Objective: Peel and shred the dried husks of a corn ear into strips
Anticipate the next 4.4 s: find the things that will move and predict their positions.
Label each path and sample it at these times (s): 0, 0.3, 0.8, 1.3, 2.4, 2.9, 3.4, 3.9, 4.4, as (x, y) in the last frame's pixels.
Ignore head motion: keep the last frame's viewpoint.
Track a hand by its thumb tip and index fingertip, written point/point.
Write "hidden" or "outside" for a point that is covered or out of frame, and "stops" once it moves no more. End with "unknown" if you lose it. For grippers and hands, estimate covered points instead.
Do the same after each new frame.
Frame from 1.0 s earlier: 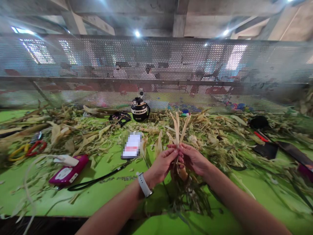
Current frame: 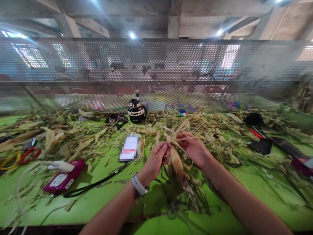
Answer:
dried corn husk bundle: (174, 155) (173, 155) (171, 156) (171, 158) (171, 158) (169, 159) (169, 159) (170, 159) (171, 162)
thin husk strip: hidden hidden hidden hidden hidden (198, 114) (220, 103) (194, 116) (169, 130)
left hand: (171, 145)/(171, 149) (165, 141)/(165, 143) (164, 141)/(164, 142) (164, 141)/(164, 142) (165, 142)/(166, 144) (164, 141)/(166, 143) (164, 141)/(165, 143) (162, 139)/(164, 142) (164, 140)/(167, 144)
right hand: (188, 136)/(184, 134) (198, 131)/(198, 134) (202, 122)/(201, 125) (203, 131)/(201, 132) (183, 140)/(192, 144) (202, 111)/(208, 113) (219, 85)/(228, 90) (198, 114)/(200, 116) (176, 138)/(176, 141)

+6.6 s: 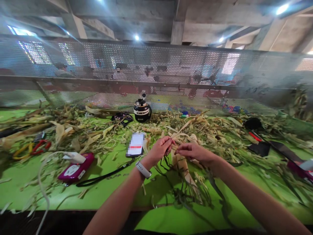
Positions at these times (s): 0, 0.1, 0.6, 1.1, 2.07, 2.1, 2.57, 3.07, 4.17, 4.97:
dried corn husk bundle: (179, 157) (178, 155) (179, 156) (184, 159) (183, 156) (183, 156) (191, 169) (180, 156) (183, 156) (181, 153)
thin husk strip: (175, 147) (178, 145) (187, 142) (196, 140) (190, 145) (189, 147) (201, 157) (178, 148) (180, 147) (172, 135)
left hand: (175, 140)/(175, 145) (175, 140)/(175, 145) (176, 145)/(176, 151) (180, 153)/(178, 160) (178, 136)/(178, 144) (177, 136)/(177, 143) (188, 165)/(184, 173) (172, 143)/(171, 150) (177, 149)/(175, 152) (172, 135)/(173, 137)
right hand: (177, 153)/(176, 154) (183, 148)/(183, 153) (199, 141)/(200, 145) (217, 126)/(217, 128) (202, 157)/(201, 164) (200, 157)/(200, 166) (215, 131)/(213, 136) (185, 160)/(187, 163) (182, 155)/(184, 158) (176, 140)/(175, 138)

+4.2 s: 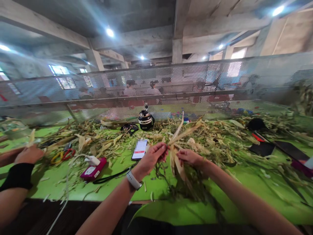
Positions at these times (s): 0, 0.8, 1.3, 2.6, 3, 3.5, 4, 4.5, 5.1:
dried corn husk bundle: (176, 155) (176, 154) (175, 154) (176, 156) (176, 155) (176, 155) (176, 157) (177, 159) (177, 162)
thin husk strip: (173, 148) (168, 139) (168, 143) (175, 146) (175, 144) (175, 145) (176, 151) (175, 152) (171, 154)
left hand: (168, 148)/(168, 152) (167, 138)/(169, 140) (167, 142)/(169, 142) (174, 148)/(177, 148) (173, 145)/(174, 148) (174, 146)/(174, 150) (178, 155)/(179, 157) (177, 158)/(179, 158) (171, 160)/(172, 158)
right hand: (175, 155)/(179, 159) (171, 143)/(171, 142) (168, 145)/(170, 147) (173, 138)/(177, 145) (175, 135)/(178, 143) (175, 135)/(178, 145) (173, 144)/(178, 148) (170, 147)/(175, 151) (169, 151)/(174, 154)

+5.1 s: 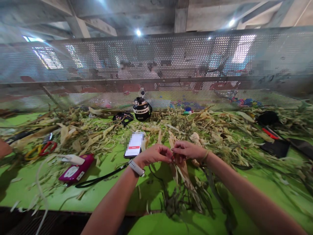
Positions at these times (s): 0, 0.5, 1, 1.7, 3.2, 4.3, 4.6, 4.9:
dried corn husk bundle: (180, 164) (180, 160) stops
thin husk strip: (173, 155) (173, 148) (173, 144) (173, 145) (176, 146) (175, 144) (177, 148) (178, 150)
left hand: (173, 163)/(173, 159) (171, 150)/(173, 148) (172, 147)/(175, 144) (171, 147)/(175, 145) (175, 148)/(172, 148) (170, 143)/(168, 145) (179, 153)/(174, 158) (180, 155)/(176, 155)
right hand: (170, 151)/(176, 153) (175, 146)/(173, 147) (174, 145)/(174, 147) (174, 145)/(173, 146) (179, 144)/(182, 147) (180, 140)/(183, 144) (180, 142)/(184, 144) (178, 146)/(180, 149)

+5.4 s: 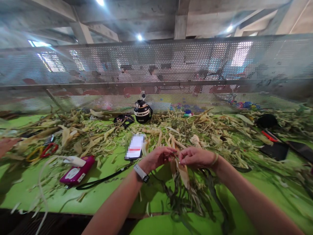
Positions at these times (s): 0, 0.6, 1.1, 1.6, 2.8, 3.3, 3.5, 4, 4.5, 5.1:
dried corn husk bundle: (181, 166) (180, 167) (180, 167) (180, 167) (177, 165) (178, 162) stops
thin husk strip: (177, 157) (175, 154) (173, 154) (175, 152) (174, 145) (173, 145) (174, 146) (175, 142) (178, 144) hidden
left hand: (174, 152)/(175, 151) (175, 161)/(175, 151) (175, 159)/(174, 151) (171, 155)/(176, 154) (169, 149)/(174, 139) (170, 147)/(173, 144) (171, 147)/(172, 146) (169, 143)/(168, 149) (174, 149)/(169, 154) (170, 144)/(168, 152)
right hand: (180, 164)/(182, 164) (177, 155)/(175, 151) (173, 157)/(173, 154) (171, 157)/(174, 156) (174, 152)/(172, 150) (176, 150)/(172, 147) (179, 149)/(177, 149) (192, 131)/(194, 136) (186, 136)/(192, 141) (193, 135)/(194, 138)

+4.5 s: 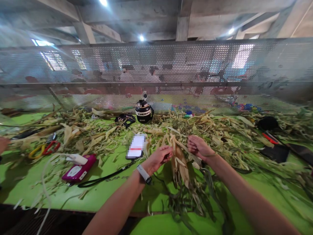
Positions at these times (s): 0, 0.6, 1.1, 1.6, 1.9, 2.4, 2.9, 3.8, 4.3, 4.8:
black scissors: hidden hidden hidden hidden hidden (232, 166) (261, 178) outside (298, 172) (232, 180)
left hand: (175, 149)/(170, 153) (172, 144)/(169, 151) (172, 144)/(169, 149) (174, 147)/(171, 151) (174, 147)/(171, 151) (178, 155)/(176, 144) (170, 156)/(173, 148) (189, 173)/(198, 156) (250, 213)/(251, 195) (174, 156)/(175, 152)
right hand: (187, 137)/(193, 142) (194, 135)/(195, 138) (209, 164)/(208, 165) (202, 162)/(196, 155) (205, 162)/(200, 153) (242, 165)/(225, 155) (283, 180)/(259, 172) (310, 199)/(273, 180) outside/(258, 162) (239, 187)/(222, 175)

